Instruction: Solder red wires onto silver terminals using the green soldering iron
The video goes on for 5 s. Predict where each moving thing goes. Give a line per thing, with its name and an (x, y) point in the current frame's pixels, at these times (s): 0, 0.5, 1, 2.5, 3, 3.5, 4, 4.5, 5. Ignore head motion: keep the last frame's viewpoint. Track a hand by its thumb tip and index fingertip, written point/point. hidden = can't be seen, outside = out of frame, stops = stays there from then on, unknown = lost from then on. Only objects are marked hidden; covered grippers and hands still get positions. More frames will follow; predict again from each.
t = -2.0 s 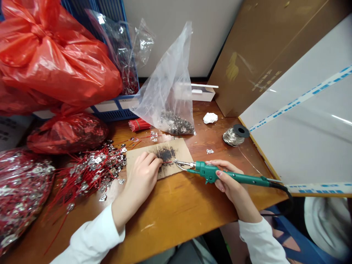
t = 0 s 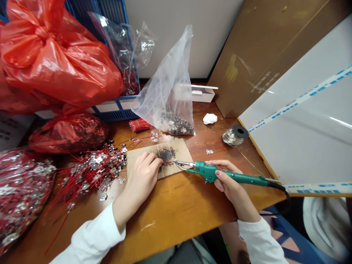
green soldering iron: (221, 175) (221, 175) (222, 175) (220, 175) (220, 174) (226, 170) (231, 164) stops
right hand: (215, 170)/(212, 164) (215, 171)/(212, 165) (215, 171)/(213, 164) (214, 170)/(211, 163) (214, 170)/(211, 163) (223, 166)/(220, 161) (232, 162)/(228, 156) stops

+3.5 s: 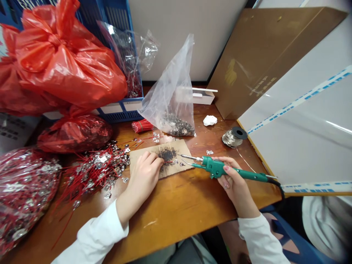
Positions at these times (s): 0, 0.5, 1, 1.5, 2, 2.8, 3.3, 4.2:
green soldering iron: (225, 169) (230, 164) (230, 164) (231, 164) (233, 164) (246, 160) (253, 157) (250, 165)
short red wire: (167, 163) (167, 163) (165, 163) (165, 163) (155, 165) hidden hidden (150, 168)
left hand: (161, 163)/(164, 164) (162, 163)/(164, 164) (161, 163)/(163, 164) (161, 163)/(162, 165) (148, 164)/(149, 164) (157, 158)/(157, 160) (209, 134)/(207, 134) (151, 197)/(153, 194)
right hand: (223, 166)/(219, 161) (232, 161)/(228, 156) (232, 161)/(228, 155) (233, 161)/(229, 155) (236, 162)/(231, 157) unknown

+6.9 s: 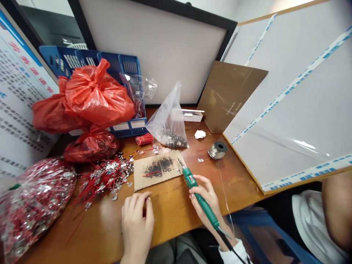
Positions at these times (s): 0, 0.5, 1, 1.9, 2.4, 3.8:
green soldering iron: (197, 194) (216, 180) (233, 168) (224, 171) (221, 171) (210, 159)
left hand: (148, 199)/(152, 196) (148, 199)/(152, 196) (166, 184)/(169, 184) (173, 164)/(175, 167) (171, 165)/(172, 170) (141, 173)/(143, 178)
right hand: (193, 194)/(188, 194) (209, 180)/(207, 179) (239, 167)/(233, 162) (225, 167)/(221, 164) (223, 168)/(219, 165) (206, 158)/(204, 149)

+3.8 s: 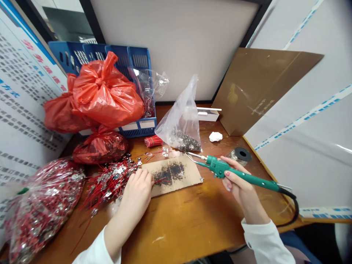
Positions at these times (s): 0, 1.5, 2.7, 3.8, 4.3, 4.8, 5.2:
green soldering iron: (232, 172) (224, 186) stops
short red wire: (159, 179) (169, 174) (172, 174) stops
left hand: (149, 179)/(151, 185) (162, 176)/(164, 178) (166, 173)/(167, 177) stops
right hand: (226, 171)/(223, 158) (217, 183)/(212, 175) stops

